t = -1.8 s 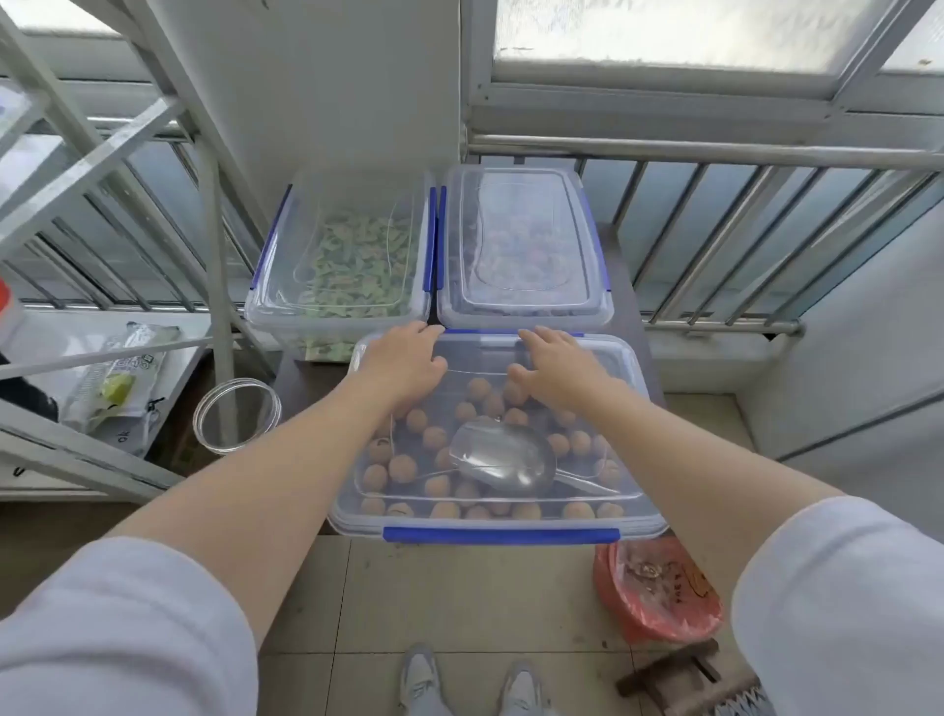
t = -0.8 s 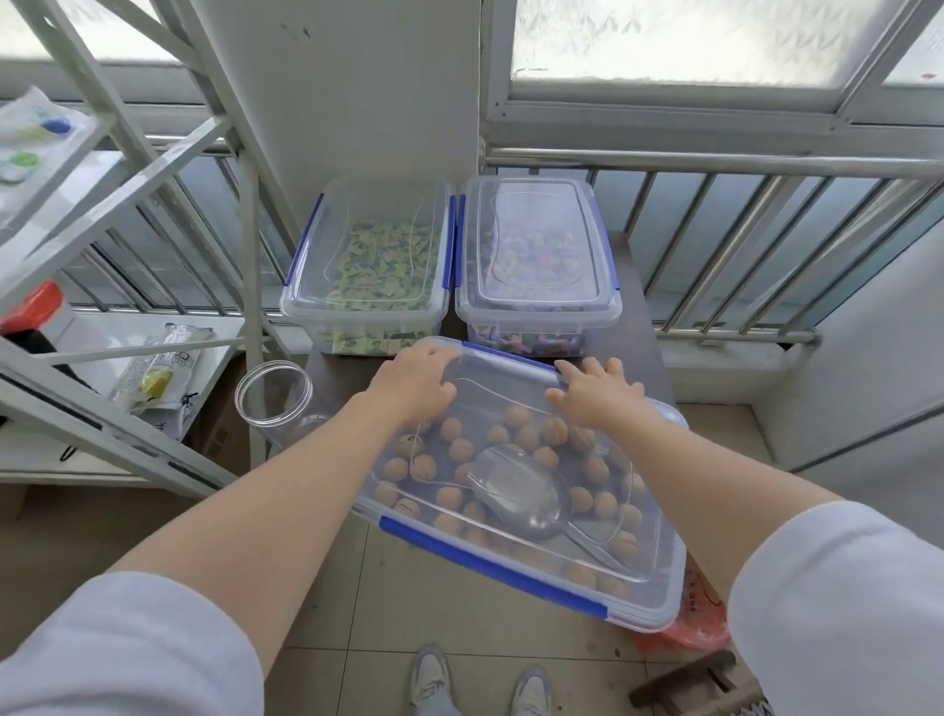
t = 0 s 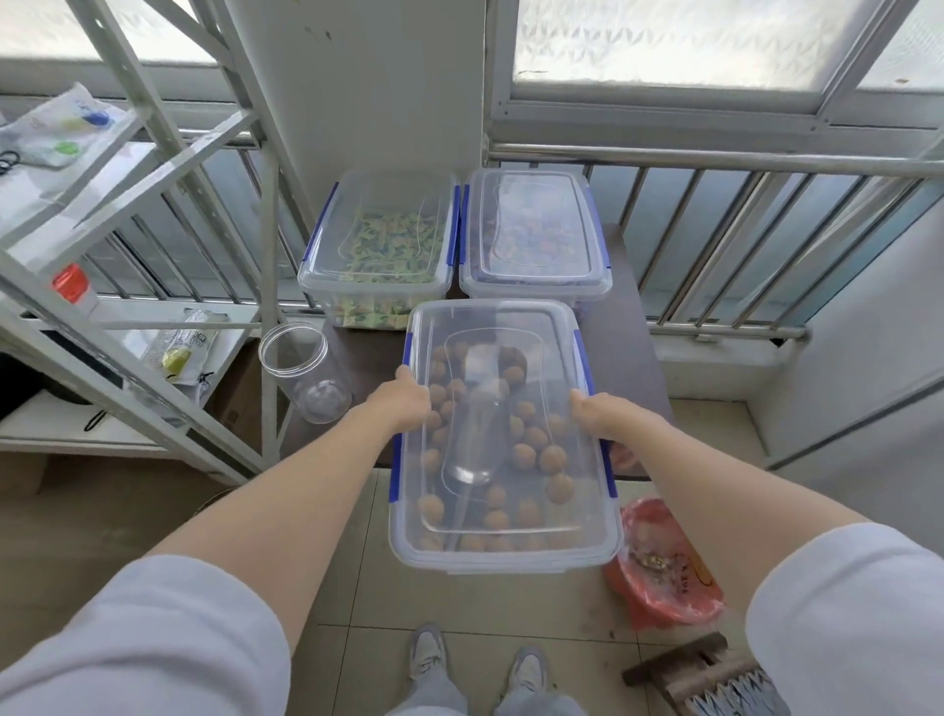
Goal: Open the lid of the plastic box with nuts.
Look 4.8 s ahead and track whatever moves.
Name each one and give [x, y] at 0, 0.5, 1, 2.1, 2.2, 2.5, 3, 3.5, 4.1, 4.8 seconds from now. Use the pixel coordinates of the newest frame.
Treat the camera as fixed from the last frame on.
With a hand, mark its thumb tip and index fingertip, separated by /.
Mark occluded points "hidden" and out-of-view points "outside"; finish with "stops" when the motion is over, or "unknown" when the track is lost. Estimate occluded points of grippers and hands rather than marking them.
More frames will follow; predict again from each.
left hand: [417, 386]/[398, 373] [401, 381]/[411, 399] [402, 370]/[411, 396] [410, 365]/[423, 390] [405, 367]/[426, 389] [393, 385]/[405, 407] [417, 357]/[409, 375] [417, 356]/[410, 376] [423, 351]/[399, 368] [414, 341]/[427, 355]
right hand: [573, 398]/[591, 407] [588, 362]/[582, 385] [593, 362]/[583, 394] [593, 362]/[587, 398] [592, 361]/[586, 397] [592, 361]/[592, 394] [595, 365]/[587, 396] [603, 389]/[601, 406] [571, 361]/[584, 380] [578, 342]/[589, 361]

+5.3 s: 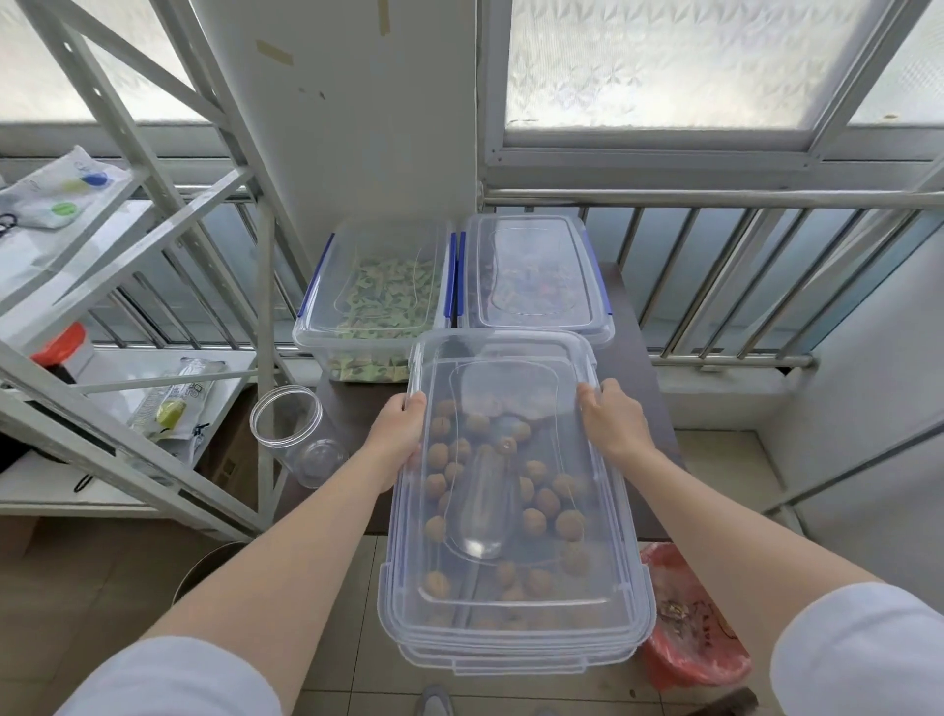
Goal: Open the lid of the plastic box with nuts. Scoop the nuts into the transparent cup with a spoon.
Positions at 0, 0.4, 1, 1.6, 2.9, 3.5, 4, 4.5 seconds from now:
clear plastic box lid: [510, 475] [507, 386] [498, 307] [466, 276] stops
transparent plastic cup: [299, 437] [299, 437] [299, 437] [299, 437] [305, 432] [389, 350] [372, 411] [373, 432]
left hand: [414, 390]/[425, 404] [403, 312]/[428, 329] [418, 318]/[429, 331] [407, 379]/[413, 381] [323, 422]/[287, 376] [410, 362]/[364, 279] [396, 440]/[362, 352] [395, 460]/[359, 374]
right hand: [586, 382]/[593, 405] [576, 375]/[579, 381] [581, 343]/[569, 339] [544, 290]/[528, 318] [388, 354]/[385, 354] [368, 356]/[416, 277] [488, 506]/[503, 524] [510, 526]/[513, 527]

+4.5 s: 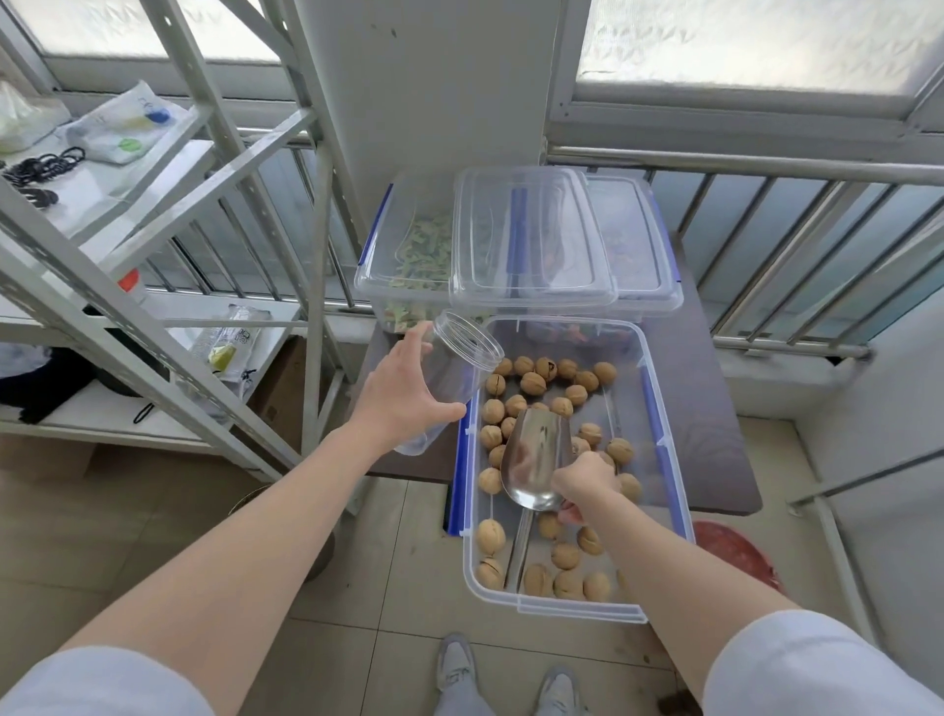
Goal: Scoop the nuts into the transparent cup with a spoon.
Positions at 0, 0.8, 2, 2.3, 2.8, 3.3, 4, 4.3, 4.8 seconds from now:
transparent plastic cup: [443, 379] [429, 378] [437, 396] [436, 392] [440, 383] [474, 363] [467, 358] [451, 368] [451, 371]
metal scoop: [537, 464] [530, 409] [550, 406] [535, 397] [549, 380] [603, 331] [564, 311] [575, 326] [611, 414]
scoopful of walnuts: hidden hidden [523, 393] [515, 392] [532, 369] [600, 336] [490, 343] [448, 380] [444, 380]
left hand: [466, 407]/[432, 321] [453, 405]/[422, 319] [459, 424]/[434, 346] [459, 421]/[437, 346] [461, 411]/[439, 333] [487, 393]/[471, 308] [478, 396]/[476, 305] [463, 400]/[449, 315] [465, 402]/[443, 323]
right hand: [565, 484]/[568, 485] [539, 450]/[544, 448] [575, 424]/[574, 421] [556, 420]/[558, 412] [579, 413]/[574, 393] [650, 377]/[639, 346] [629, 304]/[608, 301] [645, 338]/[634, 340] [653, 418]/[650, 428]

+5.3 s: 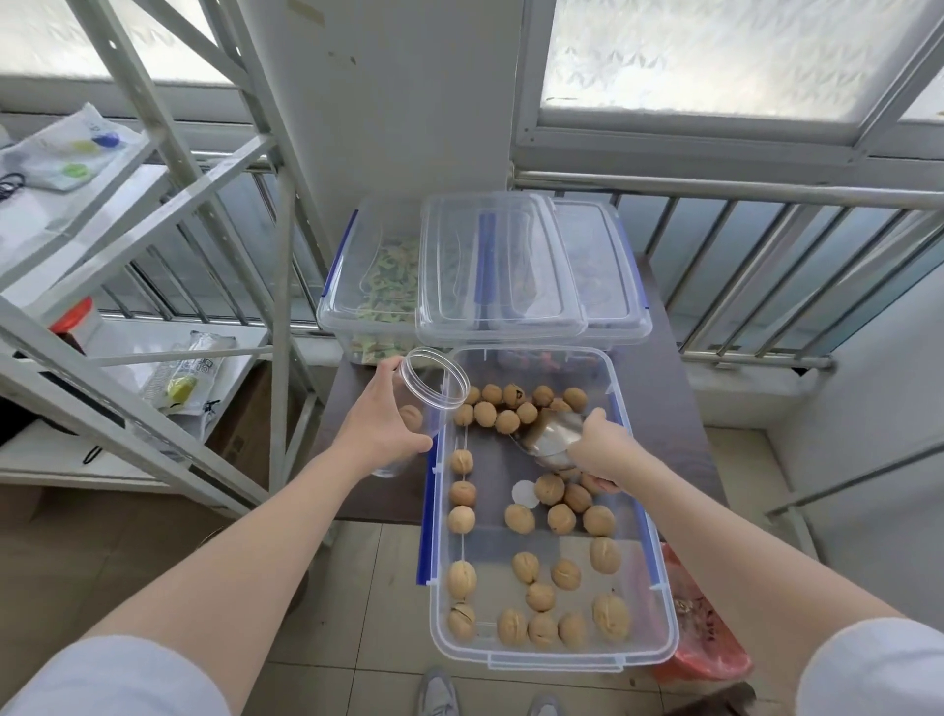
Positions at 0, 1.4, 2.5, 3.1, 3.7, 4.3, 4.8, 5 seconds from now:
transparent plastic cup: [415, 409] [421, 400] [432, 403] [411, 442] [411, 435] [413, 474] [429, 479] [427, 472]
metal scoop: [553, 438] [536, 396] [506, 357] [564, 491] [554, 470] [586, 510] [610, 578] [592, 539]
scoopful of walnuts: hidden [522, 388] [433, 415] [412, 450] [412, 445] [410, 487] [425, 486] [421, 483]
left hand: [430, 442]/[408, 359] [438, 433]/[416, 346] [436, 446]/[436, 353] [426, 477]/[408, 388] [427, 475]/[407, 384] [425, 515]/[404, 421] [436, 523]/[420, 424] [435, 519]/[417, 421]
right hand: [585, 445]/[600, 423] [576, 435]/[575, 406] [571, 339]/[535, 320] [625, 487]/[605, 470] [604, 475]/[602, 467] [641, 512]/[635, 511] [647, 576]/[648, 589] unknown

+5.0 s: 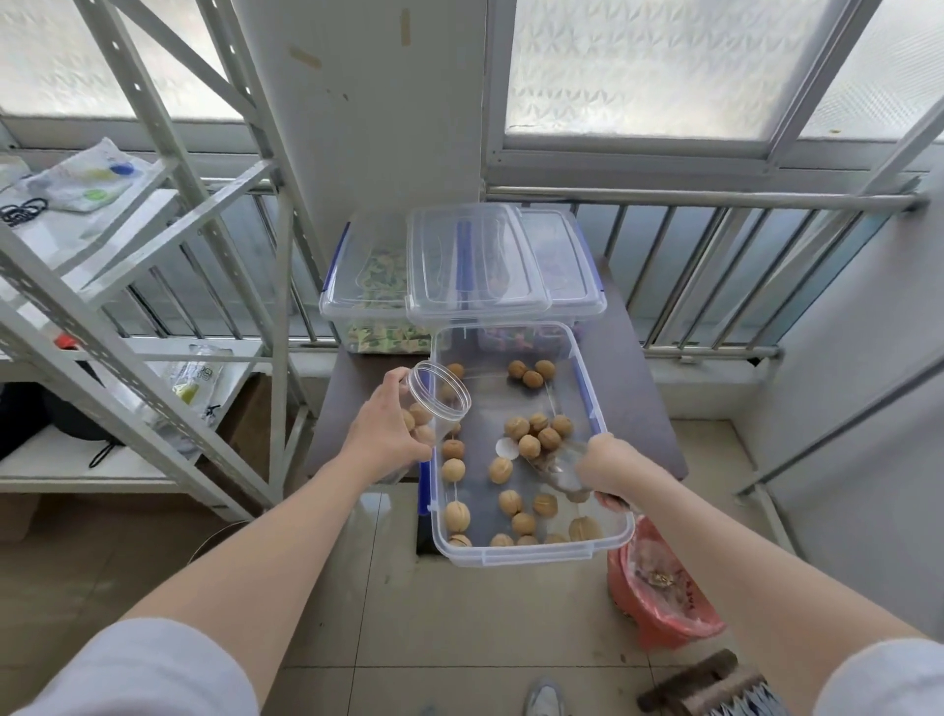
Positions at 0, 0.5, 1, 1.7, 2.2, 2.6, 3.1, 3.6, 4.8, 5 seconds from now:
transparent plastic cup: [423, 415] [411, 401] [409, 391] [407, 394] [424, 370] [435, 369] [428, 376] [412, 397] [406, 398] [405, 392]
metal scoop: [562, 463] [534, 417] [492, 395] [484, 382] [513, 330] [502, 333] [500, 339] [514, 362] [537, 395] [529, 392]
scoopful of walnuts: [419, 424] [411, 407] [409, 397] [406, 401] [423, 374] [434, 376] hidden hidden hidden hidden
scoopful of walnuts: hidden [510, 388] [471, 374] [463, 369] [500, 326] [497, 339] [448, 357] [425, 377] [416, 379] [414, 374]
left hand: [431, 452]/[413, 374] [426, 432]/[406, 358] [423, 418]/[404, 350] [422, 422]/[398, 353] [435, 396]/[415, 331] [441, 396]/[434, 327] [439, 411]/[433, 336] [433, 426]/[411, 354] [424, 429]/[399, 357] [422, 421]/[397, 351]

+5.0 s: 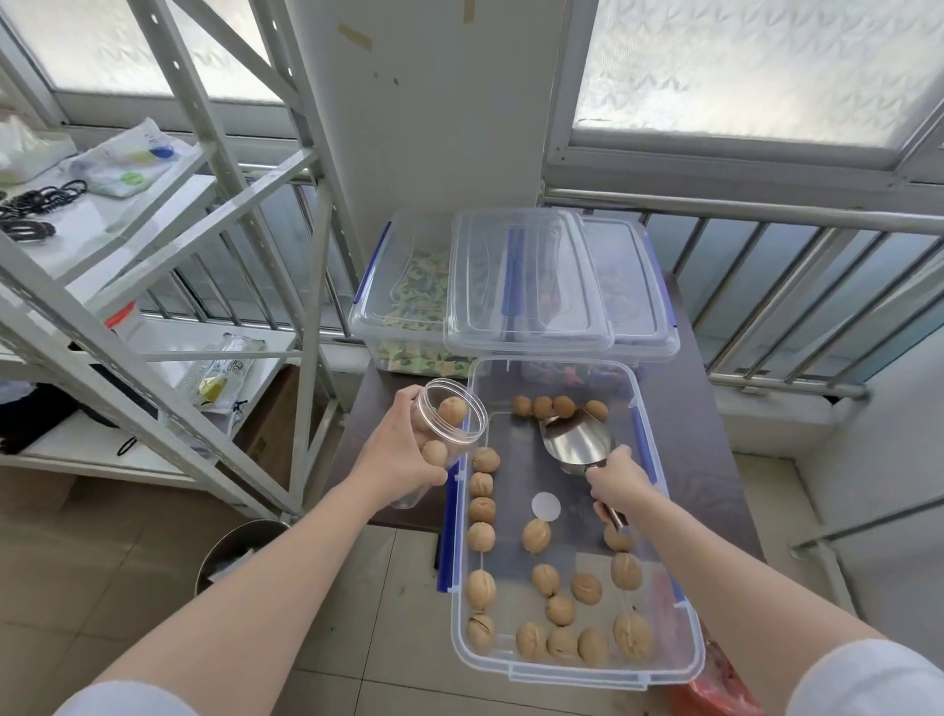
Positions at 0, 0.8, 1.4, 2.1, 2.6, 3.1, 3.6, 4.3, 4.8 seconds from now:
transparent plastic cup: [434, 440] [434, 427] [434, 428] [458, 403] [479, 405] [459, 412] [431, 402] [434, 430] [436, 454]
metal scoop: [577, 441] [524, 425] [524, 422] [564, 386] [572, 368] [564, 353] [555, 357] [600, 477] [586, 543]
scoopful of walnuts: [445, 419] [445, 407] [445, 408] [468, 384] hidden hidden hidden hidden hidden
scoopful of walnuts: [543, 407] [502, 418] [503, 412] [558, 389] [567, 384] [487, 379] [452, 363] [449, 399] [452, 429]
left hand: [451, 478]/[429, 390] [451, 464]/[431, 381] [451, 466]/[429, 384] [467, 443]/[453, 357] [479, 438]/[477, 352] [473, 449]/[450, 357] [458, 439]/[414, 352] [458, 470]/[417, 381] [457, 494]/[418, 409]
right hand: [597, 474]/[608, 463] [557, 445]/[552, 419] [563, 457]/[554, 424] [603, 429]/[593, 393] [642, 380]/[606, 345] [630, 356]/[595, 316] [633, 384]/[600, 343] [659, 497]/[635, 453] [646, 558]/[633, 537]

